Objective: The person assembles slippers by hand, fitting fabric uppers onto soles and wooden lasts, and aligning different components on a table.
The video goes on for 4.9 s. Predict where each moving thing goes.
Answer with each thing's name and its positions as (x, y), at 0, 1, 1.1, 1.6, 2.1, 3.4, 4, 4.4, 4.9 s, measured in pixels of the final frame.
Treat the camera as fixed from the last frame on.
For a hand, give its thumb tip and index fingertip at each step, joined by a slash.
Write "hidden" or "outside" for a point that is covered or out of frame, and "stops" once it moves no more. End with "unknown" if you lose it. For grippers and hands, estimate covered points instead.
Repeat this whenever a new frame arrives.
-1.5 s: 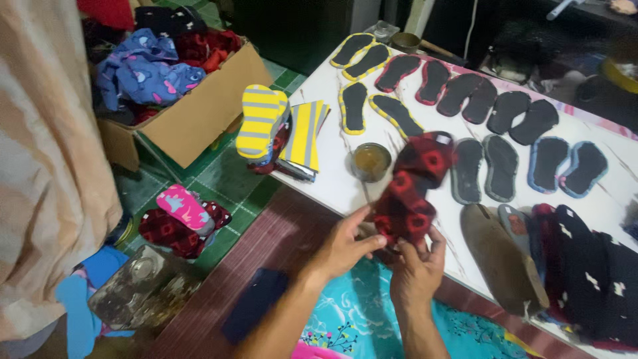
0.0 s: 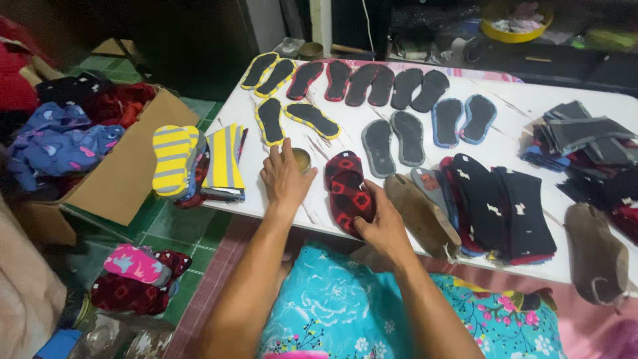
red and black patterned slippers: (349, 192) (319, 188) (330, 192) (359, 193) (357, 196) (339, 176) (323, 172) stops
round tin of glue: (297, 161) (258, 163) stops
left hand: (315, 170)/(286, 137) (310, 165)/(301, 148) (329, 165)/(317, 149) (350, 172)/(347, 158) (349, 169)/(344, 149) (330, 162)/(327, 156) (397, 188)/(397, 175) (413, 202)/(413, 188) (395, 193)/(394, 196)
right hand: (356, 219)/(367, 180) (334, 208)/(337, 181) (349, 213)/(350, 184) (364, 214)/(377, 189) (360, 211)/(376, 189) (333, 192)/(353, 171) (428, 221)/(439, 204) (446, 224)/(461, 206) (396, 217)/(404, 193)

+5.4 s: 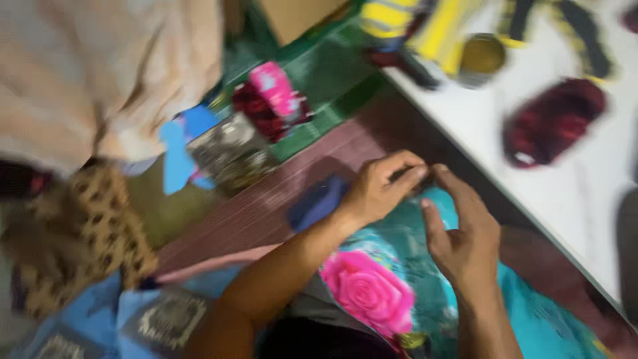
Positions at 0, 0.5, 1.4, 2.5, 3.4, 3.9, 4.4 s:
blue rectangular sheet: (317, 202) (305, 221) (475, 186) (455, 78) (454, 67) (468, 61) (440, 82)
left hand: (421, 173)/(423, 170) (298, 227)/(282, 203) (442, 195)/(447, 163) (417, 111)/(426, 75) (411, 102)/(424, 72) (411, 110)/(428, 74) (545, 175)/(577, 137)
right hand: (427, 203)/(443, 171) (308, 212)/(306, 192) (503, 205)/(557, 177) (478, 69)/(496, 44) (432, 76)/(444, 57) (439, 72)/(460, 41) (603, 182)/outside

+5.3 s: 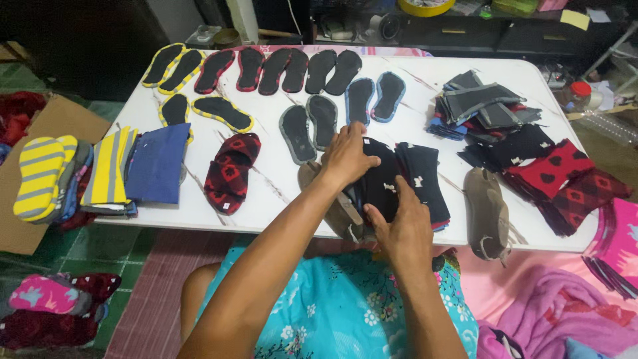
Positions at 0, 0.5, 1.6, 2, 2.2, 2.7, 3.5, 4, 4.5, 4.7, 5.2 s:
black dog-print insole: (382, 179) (386, 168) (396, 214) (424, 219) (425, 213) (428, 198) (282, 221) (277, 210) (306, 185) (306, 183) (274, 205)
wooden shoe last: (486, 212) (486, 212) (488, 208) (463, 212) (474, 208) (496, 204) (294, 222) (289, 209) (289, 202) (288, 201) (288, 210)
left hand: (377, 163)/(361, 135) (388, 153)/(376, 115) (398, 187)/(405, 177) (440, 194)/(437, 188) (445, 189)/(446, 181) (437, 168)/(442, 154) (277, 193)/(286, 180) (271, 182)/(279, 166) stops
right hand: (366, 209)/(401, 179) (366, 211)/(407, 177) (487, 214)/(507, 206) (471, 213)/(500, 211) (480, 228)/(494, 212) (503, 238)/(526, 202) (285, 272)/(304, 234) (276, 245)/(293, 207) (273, 239)/(294, 205) (273, 240)/(293, 204) (302, 234)/(320, 203)

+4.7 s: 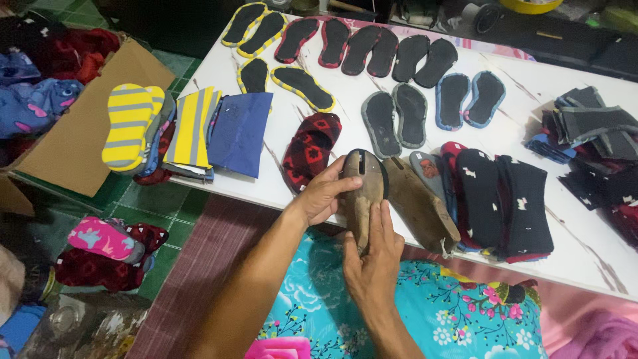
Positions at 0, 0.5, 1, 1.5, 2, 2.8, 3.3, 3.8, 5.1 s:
black dog-print insole: (385, 182) (344, 198) (380, 198) (379, 198) (370, 205) hidden hidden hidden hidden
wooden shoe last: (364, 198) (359, 207) (361, 211) (360, 210) (351, 215) (360, 204) (358, 186) (360, 183) (359, 190)
black dog-print fabric upper: (525, 205) (525, 205) (524, 205) (524, 203) (527, 207) (377, 216) (300, 229) (304, 230) (294, 231)
left hand: (359, 180)/(366, 160) (355, 180)/(364, 162) (357, 181)/(364, 167) (357, 179)/(364, 167) (348, 181)/(356, 171) (356, 181)/(360, 164) (352, 173)/(359, 159) stops
right hand: (349, 238)/(376, 204) (386, 240)/(411, 212) (514, 231)/(548, 231) (510, 231)/(548, 226) (520, 234)/(539, 232) (407, 220)/(410, 213) (331, 231)/(334, 223) (335, 234)/(340, 227) (333, 239)/(339, 235)

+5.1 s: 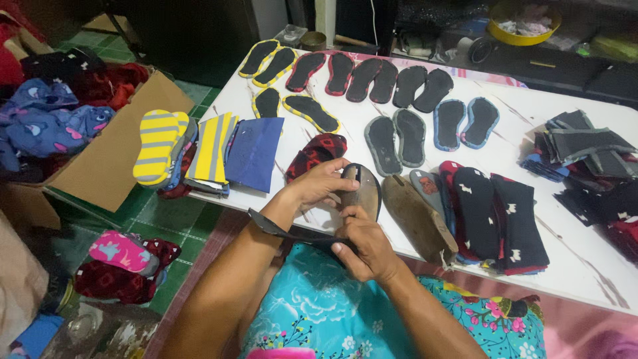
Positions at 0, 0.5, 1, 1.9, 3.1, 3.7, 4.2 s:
wooden shoe last: (360, 202) (356, 218) (357, 223) stops
black dog-print fabric upper: (299, 237) (359, 221) (355, 204) stops
left hand: (355, 185)/(358, 172) (353, 185)/(358, 171) (356, 185)/(363, 173) (343, 200)/(366, 176) (357, 199)/(366, 175) stops
right hand: (335, 246)/(340, 243) (379, 210)/(379, 210) (368, 196)/(376, 190) (371, 195)/(380, 187) (395, 203)/(388, 204) (395, 203)/(390, 203) (390, 201)/(385, 203)

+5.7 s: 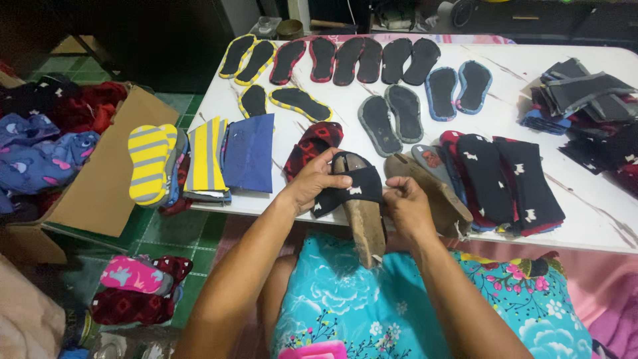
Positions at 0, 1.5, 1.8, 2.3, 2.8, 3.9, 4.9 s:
wooden shoe last: (362, 210) (364, 209) (367, 209) (368, 210) (373, 221) (371, 219) (364, 199)
black dog-print fabric upper: (353, 188) (360, 192) (362, 192) (364, 192) (369, 209) (376, 201) (368, 176)
left hand: (349, 181)/(351, 158) (359, 184)/(360, 158) (361, 185)/(363, 164) (365, 185)/(367, 166) (372, 202)/(372, 174) (358, 183)/(358, 184) (344, 161)/(349, 152)
right hand: (384, 191)/(388, 182) (350, 248)/(382, 212) (358, 245)/(383, 211) (360, 250)/(387, 209) (378, 205)/(372, 168) (392, 177)/(385, 171) (346, 246)/(377, 202)

